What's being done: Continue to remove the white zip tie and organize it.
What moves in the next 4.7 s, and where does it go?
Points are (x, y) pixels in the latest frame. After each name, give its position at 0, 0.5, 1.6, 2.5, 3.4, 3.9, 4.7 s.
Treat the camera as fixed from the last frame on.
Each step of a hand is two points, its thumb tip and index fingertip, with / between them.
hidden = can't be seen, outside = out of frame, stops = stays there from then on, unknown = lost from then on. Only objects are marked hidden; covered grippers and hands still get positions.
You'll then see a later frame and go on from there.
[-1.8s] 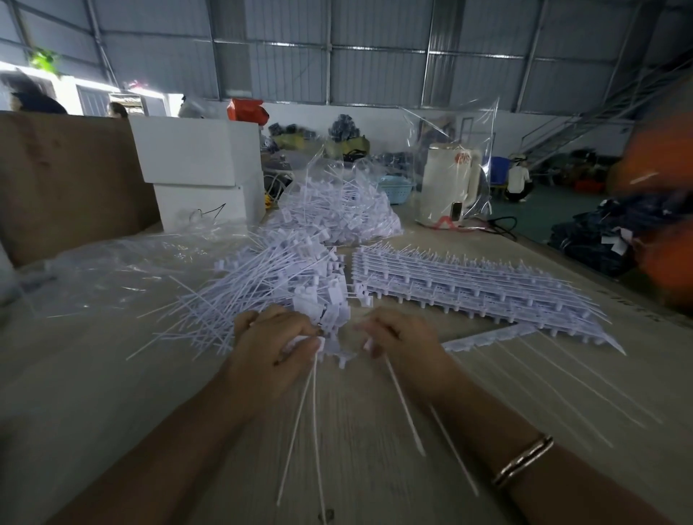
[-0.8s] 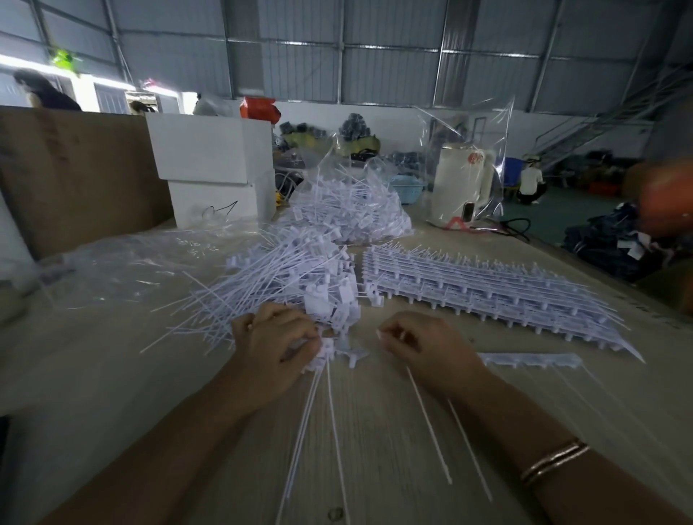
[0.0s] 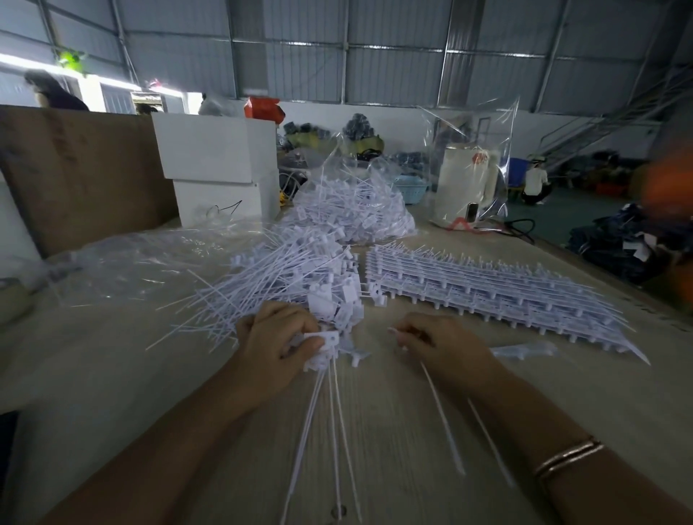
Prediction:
strip of white zip ties: (487, 352) (402, 352) (423, 356) (422, 359) (413, 351) (370, 338) (364, 339)
small bunch of white zip ties: (326, 366) (324, 376) (329, 368) (328, 370) (324, 368) (328, 380) (329, 375)
left hand: (322, 336)/(317, 338) (346, 343)/(339, 342) (336, 334)/(330, 340) (332, 333)/(328, 338) (330, 329)/(325, 330) (348, 328)/(339, 333) (346, 329)/(334, 306)
right hand: (389, 329)/(388, 335) (355, 361)/(358, 343) (374, 335)/(370, 347) (383, 339)/(377, 339) (386, 333)/(382, 344) (352, 350)/(354, 325) (352, 332)/(350, 331)

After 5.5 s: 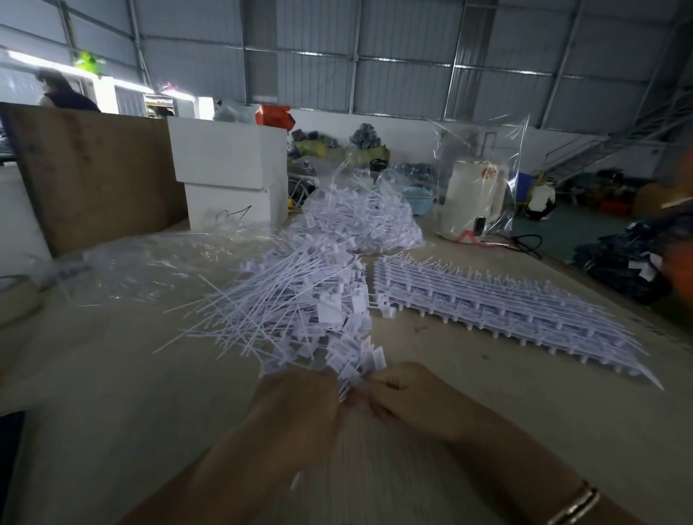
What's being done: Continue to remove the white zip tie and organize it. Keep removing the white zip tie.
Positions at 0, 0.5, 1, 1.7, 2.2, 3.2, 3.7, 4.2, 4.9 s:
strip of white zip ties: hidden hidden hidden (509, 282) (500, 284) (476, 246) (475, 238) (463, 321) (426, 289)
small bunch of white zip ties: (341, 368) (352, 308) (303, 259) (299, 260) hidden hidden hidden hidden hidden
left hand: (348, 389)/(335, 370) (344, 329)/(349, 339) (296, 278)/(290, 247) (365, 328)/(364, 271) (402, 383)/(410, 373) (394, 372)/(401, 362) (404, 345)/(414, 342) (457, 375)/(454, 360) (378, 341)/(395, 322)
right hand: (355, 375)/(369, 416) (427, 314)/(401, 334) (411, 313)/(388, 341) (406, 320)/(386, 345) (440, 264)/(437, 270) (452, 220)/(451, 224) (425, 214)/(408, 199) (413, 245)/(400, 218) (413, 226)/(414, 231)

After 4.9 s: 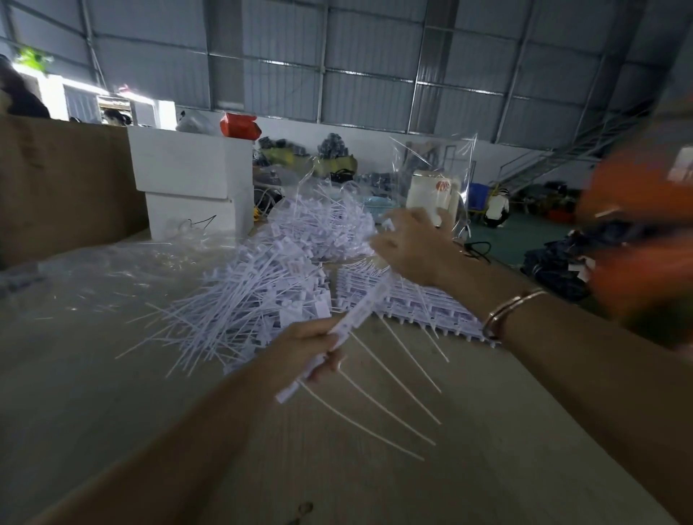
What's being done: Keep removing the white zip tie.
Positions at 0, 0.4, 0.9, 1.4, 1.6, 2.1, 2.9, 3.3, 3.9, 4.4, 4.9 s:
strip of white zip ties: (379, 292) (371, 289) (413, 358) (413, 358) (417, 360) (445, 365) (412, 356) (422, 357) (419, 363) (401, 361) (425, 358)
small bunch of white zip ties: hidden hidden hidden hidden hidden (300, 368) (304, 380) (291, 374) (293, 372) (297, 382) (298, 372)
left hand: (339, 341)/(354, 323) (296, 345)/(302, 355) (313, 359)/(319, 352) (308, 352)/(305, 356) (308, 347)/(307, 352) (294, 357)/(295, 362) (317, 357)/(293, 368) (295, 352)/(288, 355) (314, 353)/(303, 362) (323, 352)/(310, 367) (306, 348)/(290, 358)
right hand: (369, 236)/(371, 241) (367, 254)/(404, 269) (317, 364)/(320, 345) (322, 348)/(330, 363) (326, 344)/(328, 360) (347, 344)/(354, 351) (317, 367)/(318, 357) (330, 360)/(330, 342) (332, 351)/(331, 362) (306, 369)/(312, 344) (350, 345)/(348, 355)

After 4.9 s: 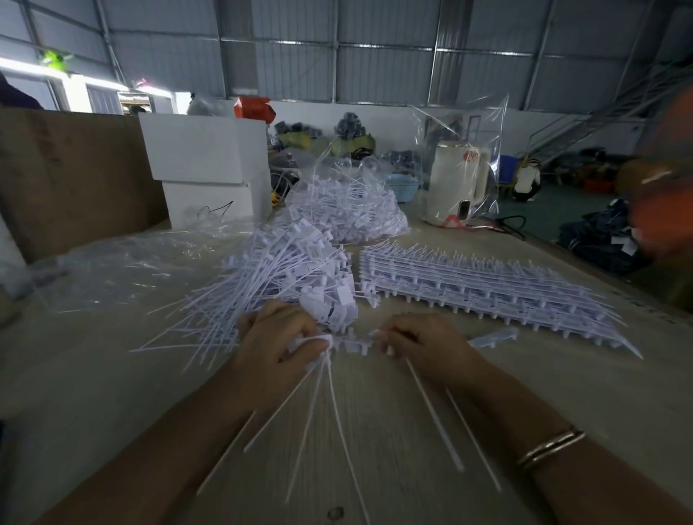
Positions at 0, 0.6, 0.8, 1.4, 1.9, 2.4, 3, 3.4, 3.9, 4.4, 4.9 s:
strip of white zip ties: (460, 346) (407, 353) (445, 350) (385, 351) (394, 348) (406, 352) (373, 351) (416, 348) (361, 342) (395, 330) hidden
small bunch of white zip ties: (318, 363) (308, 379) (312, 365) (310, 378) (311, 377) (315, 373) (314, 382) (314, 370) (310, 381) (311, 372) (305, 372)
left hand: (326, 338)/(310, 347) (336, 345)/(328, 353) (319, 337)/(313, 344) (337, 343)/(328, 350) (330, 322)/(333, 331) (334, 335)/(324, 340) (337, 340)/(319, 356) (320, 329)/(311, 334) (338, 338)/(327, 350) (324, 331)/(310, 336) (304, 358)/(282, 348)
right hand: (374, 333)/(372, 343) (347, 355)/(349, 345) (376, 329)/(374, 337) (350, 356)/(351, 344) (336, 357)/(339, 330) (361, 341)/(357, 342) (342, 363)/(346, 336) (384, 327)/(381, 335) (349, 356)/(348, 337) (379, 327)/(379, 332) (359, 361)/(368, 395)

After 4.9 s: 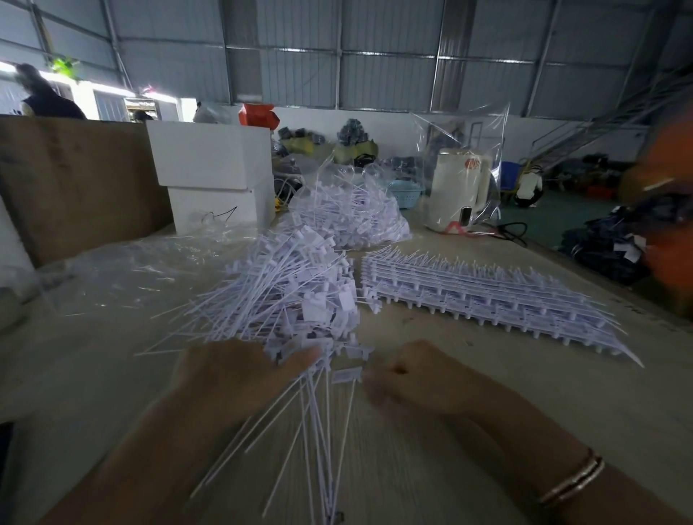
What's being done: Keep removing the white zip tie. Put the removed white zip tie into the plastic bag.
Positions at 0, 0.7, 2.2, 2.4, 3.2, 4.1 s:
small bunch of white zip ties: (309, 377) (313, 377) (278, 259) hidden hidden hidden
clear plastic bag: (141, 273) (141, 273) (141, 273) (141, 273) (141, 273) (137, 252)
large bundle of white zip ties: hidden hidden (312, 293) (312, 293) (309, 285) (301, 254)
left hand: (308, 363)/(286, 353) (303, 390)/(312, 351) (280, 297)/(269, 260) (286, 297)/(267, 262) (278, 324)/(286, 316) (145, 195)/(158, 206)
right hand: (362, 367)/(370, 400) (409, 323)/(383, 329) (386, 340)/(363, 343) (369, 342)/(349, 341) (268, 291)/(339, 292) (310, 280)/(340, 252)

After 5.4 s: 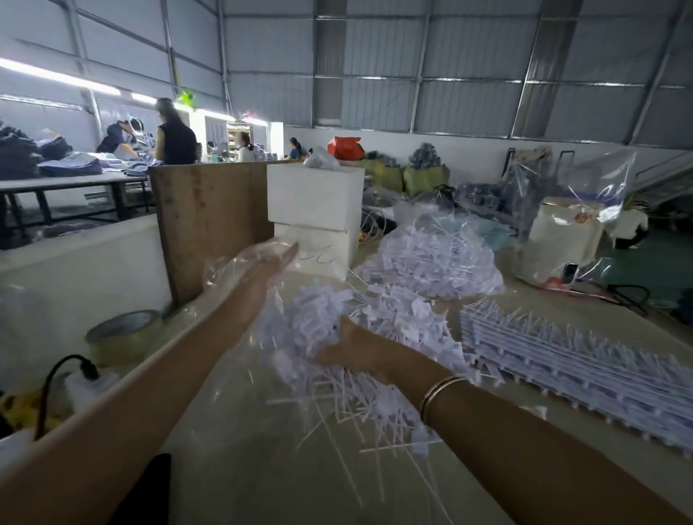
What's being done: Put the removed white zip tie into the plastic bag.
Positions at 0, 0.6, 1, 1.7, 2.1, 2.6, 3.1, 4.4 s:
clear plastic bag: (238, 325) (248, 305) (235, 332) (247, 336) (247, 336) (247, 336) (234, 336) (237, 330)
large bundle of white zip ties: (309, 330) (281, 334) (259, 337) stops
large bundle of white zip ties: (406, 330) (406, 330) (406, 330) (407, 345) (410, 344) (412, 340) (450, 288) (240, 316)
left hand: (281, 267)/(302, 262) (328, 270)/(365, 276) (314, 278)/(308, 258) (411, 364)/(368, 340) (399, 382)/(395, 350) (417, 364)/(420, 352) (312, 304)/(307, 255) (320, 305)/(335, 268)

